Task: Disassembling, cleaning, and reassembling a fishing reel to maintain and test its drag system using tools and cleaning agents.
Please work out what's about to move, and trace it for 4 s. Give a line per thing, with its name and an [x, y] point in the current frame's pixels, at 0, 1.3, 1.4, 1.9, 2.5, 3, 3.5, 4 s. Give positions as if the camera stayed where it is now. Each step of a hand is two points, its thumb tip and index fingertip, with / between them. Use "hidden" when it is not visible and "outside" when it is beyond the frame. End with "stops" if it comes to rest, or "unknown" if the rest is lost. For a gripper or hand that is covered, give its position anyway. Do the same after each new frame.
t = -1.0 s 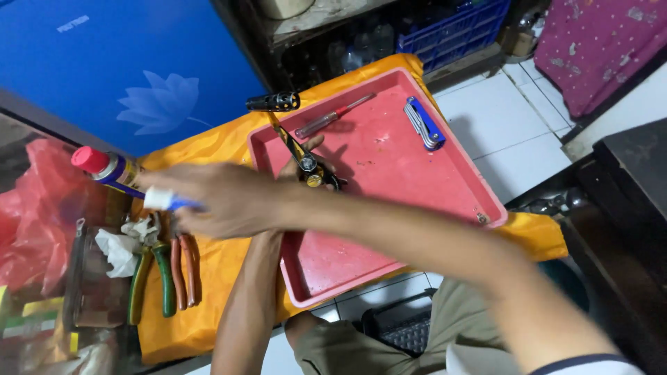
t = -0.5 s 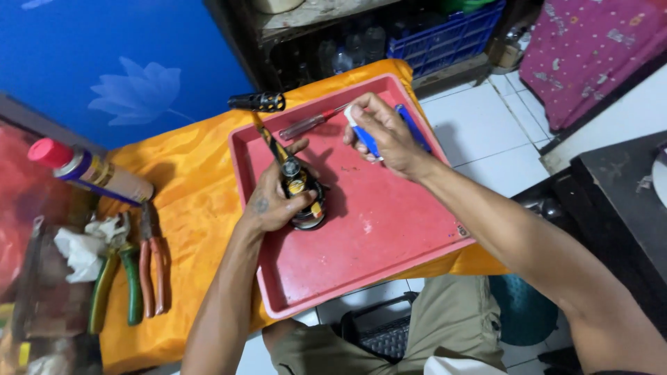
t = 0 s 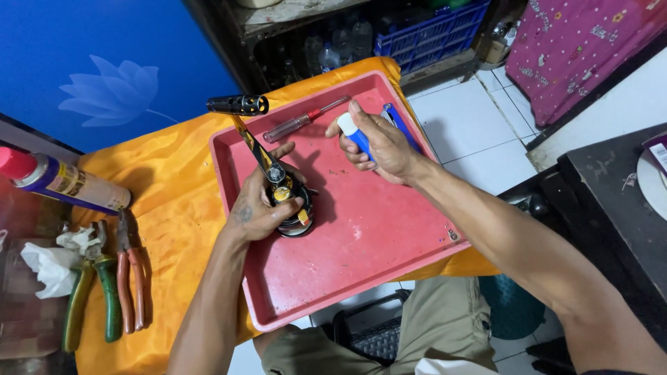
black and gold fishing reel: [286, 196] [285, 197] [286, 196] [286, 195] [280, 197] [271, 211] stops
blue and white grease tube: [361, 142] [346, 156] [350, 155] [350, 156] [340, 165] [343, 164] [299, 185] [274, 183]
small white tube cap: [347, 124] [332, 147] [333, 146] [313, 170] hidden hidden hidden hidden
left hand: [301, 205]/[293, 147] [303, 203]/[293, 147] [304, 205]/[293, 148] [304, 204]/[293, 147] [294, 200]/[289, 153] [245, 209]/[298, 160] [265, 204]/[290, 158] [268, 202]/[283, 162]
right hand: [351, 104]/[332, 131] [332, 121]/[336, 161] [337, 124]/[327, 150] [327, 159]/[331, 163] [337, 175]/[321, 157] [325, 173]/[319, 143] [271, 187]/[269, 184] [261, 176]/[287, 184]

